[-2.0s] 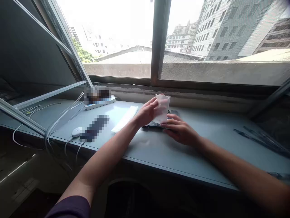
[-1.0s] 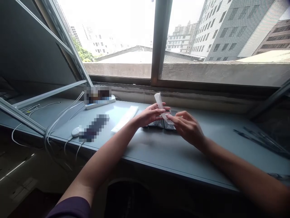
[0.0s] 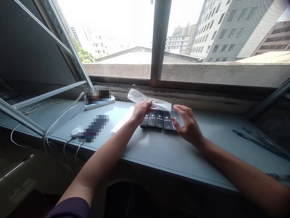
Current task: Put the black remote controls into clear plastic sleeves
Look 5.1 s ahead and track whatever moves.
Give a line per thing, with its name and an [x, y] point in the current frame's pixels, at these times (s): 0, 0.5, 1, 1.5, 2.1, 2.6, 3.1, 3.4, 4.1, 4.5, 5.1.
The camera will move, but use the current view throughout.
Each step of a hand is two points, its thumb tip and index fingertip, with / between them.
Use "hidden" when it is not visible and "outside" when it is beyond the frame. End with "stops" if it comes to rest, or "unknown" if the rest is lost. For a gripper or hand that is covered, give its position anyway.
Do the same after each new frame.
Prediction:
clear plastic sleeve: [149, 102] [151, 104] [151, 103] [148, 101] [150, 103] [151, 103] [151, 103] [152, 103] [154, 102] [153, 102] [156, 106]
left hand: [152, 100]/[154, 100] [156, 103]/[159, 103] [157, 103]/[157, 103] [156, 102]/[153, 101] [158, 104]/[156, 103] [159, 105]/[157, 104] [159, 106]/[158, 105] [160, 107]/[160, 105] [158, 103]/[157, 104] [157, 102]/[155, 103] [157, 102]/[157, 106]
right hand: [174, 119]/[173, 106] [172, 121]/[168, 111] [171, 122]/[168, 110] [172, 120]/[173, 106] [172, 120]/[170, 109] [172, 121]/[171, 108] [171, 122]/[168, 111] [170, 123]/[168, 111] [172, 120]/[168, 112] [172, 122]/[167, 112] [168, 126]/[165, 112]

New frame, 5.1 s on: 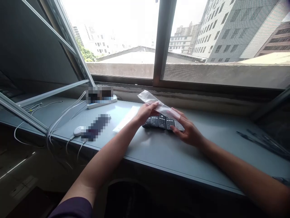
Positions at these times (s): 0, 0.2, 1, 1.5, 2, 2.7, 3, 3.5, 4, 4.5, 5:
clear plastic sleeve: [159, 106] [159, 107] [158, 107] [157, 108] [160, 109] [159, 110] [160, 111] [159, 111] [157, 108] [144, 101] [145, 102]
left hand: [160, 101]/[160, 106] [160, 101]/[160, 107] [151, 96]/[158, 99] [157, 100]/[157, 99] [164, 104]/[164, 101] [163, 102]/[162, 101] [163, 103]/[163, 101] [164, 104]/[164, 104] [163, 104]/[163, 105] [144, 94]/[146, 95] [146, 95]/[146, 96]
right hand: [171, 127]/[168, 112] [170, 129]/[169, 111] [169, 131]/[168, 112] [169, 133]/[163, 119] [167, 133]/[164, 116] [167, 134]/[164, 115] [167, 134]/[163, 116] [167, 133]/[165, 114] [168, 134]/[164, 115] [166, 134]/[163, 118] [168, 129]/[163, 123]

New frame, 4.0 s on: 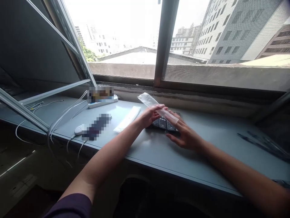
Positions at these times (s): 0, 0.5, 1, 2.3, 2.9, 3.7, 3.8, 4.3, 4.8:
clear plastic sleeve: [158, 108] [145, 101] stops
black remote control: [171, 124] [171, 124] [171, 120] [180, 111] [183, 109] [188, 113] [188, 112] stops
left hand: [164, 105]/[164, 105] [145, 94]/[147, 95] [147, 96]/[147, 96] [149, 96]/[149, 99] stops
right hand: [168, 135]/[165, 116] [167, 134]/[163, 118] [169, 130]/[164, 124] [184, 115]/[180, 111] [188, 109]/[189, 111] [188, 108]/[177, 114] [188, 109]/[178, 113] [190, 109]/[181, 111] [189, 110]/[180, 109]

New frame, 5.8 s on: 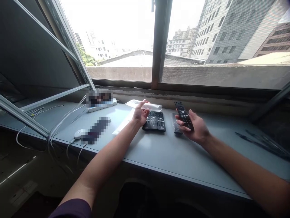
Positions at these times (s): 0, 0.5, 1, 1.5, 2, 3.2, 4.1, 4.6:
clear plastic sleeve: [144, 105] [144, 105] [144, 105] [144, 105] [144, 105] [138, 104] [145, 104] [148, 103]
black remote control: [184, 115] [180, 113] [180, 113] [177, 122] [173, 123] [174, 114] [170, 119] [171, 117]
left hand: [145, 99]/[147, 101] [146, 100]/[147, 101] [146, 99]/[147, 101] [146, 100]/[147, 101] [146, 99]/[147, 102] [137, 99]/[140, 99] [150, 100]/[152, 100] [156, 103]/[156, 100]
right hand: [187, 111]/[180, 110] [184, 113]/[179, 112] [179, 115]/[179, 112] [174, 123]/[174, 118] [172, 125]/[171, 119] [177, 118]/[172, 114] [173, 121]/[170, 117] [175, 119]/[174, 113]

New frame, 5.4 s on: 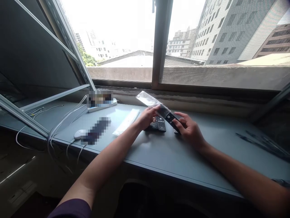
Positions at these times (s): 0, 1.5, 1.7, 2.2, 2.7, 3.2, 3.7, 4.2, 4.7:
clear plastic sleeve: [154, 104] [160, 106] [160, 106] [161, 107] [157, 107] [153, 106] [153, 107] [158, 103] [175, 101]
black remote control: [169, 117] [172, 116] [172, 116] [171, 117] [167, 118] [164, 115] [159, 114] [161, 112] [172, 109]
left hand: [161, 106]/[163, 106] [167, 113]/[163, 118] [169, 117]/[164, 120] [166, 113]/[164, 114] [157, 102]/[165, 102] [159, 104]/[159, 108] [160, 105]/[162, 110] [171, 114]/[169, 117] [178, 130]/[177, 130]
right hand: [174, 121]/[174, 114] [177, 119]/[176, 112] [178, 119]/[176, 113] [178, 119]/[176, 113] [175, 121]/[173, 115] [173, 123]/[172, 114] [168, 128]/[168, 117] [169, 128]/[173, 112] [169, 130]/[169, 114]

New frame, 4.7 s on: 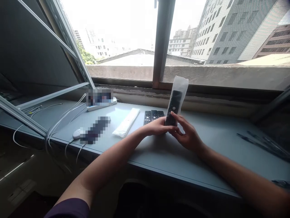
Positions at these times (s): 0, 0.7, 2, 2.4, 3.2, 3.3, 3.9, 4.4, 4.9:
clear plastic sleeve: [176, 101] [159, 117] [158, 113] [162, 112] [171, 122] [172, 122] [168, 118] [164, 113] [171, 113]
black remote control: [174, 108] [160, 123] [158, 109] [160, 109] [171, 122] [172, 122] [168, 119] [164, 115] [173, 114]
left hand: [179, 130]/[178, 130] [156, 99]/[161, 101] [159, 104]/[165, 103] [160, 104]/[167, 102] [174, 116]/[186, 126] [175, 117]/[187, 125] [172, 115]/[178, 118] [167, 112]/[172, 108] [152, 100]/[157, 101]
right hand: [170, 130]/[171, 114] [165, 142]/[159, 128] [170, 130]/[166, 121] [181, 120]/[168, 118] [169, 135]/[167, 137] [171, 134]/[168, 136] [179, 121]/[175, 117] [170, 131]/[163, 129] [176, 122]/[172, 116]

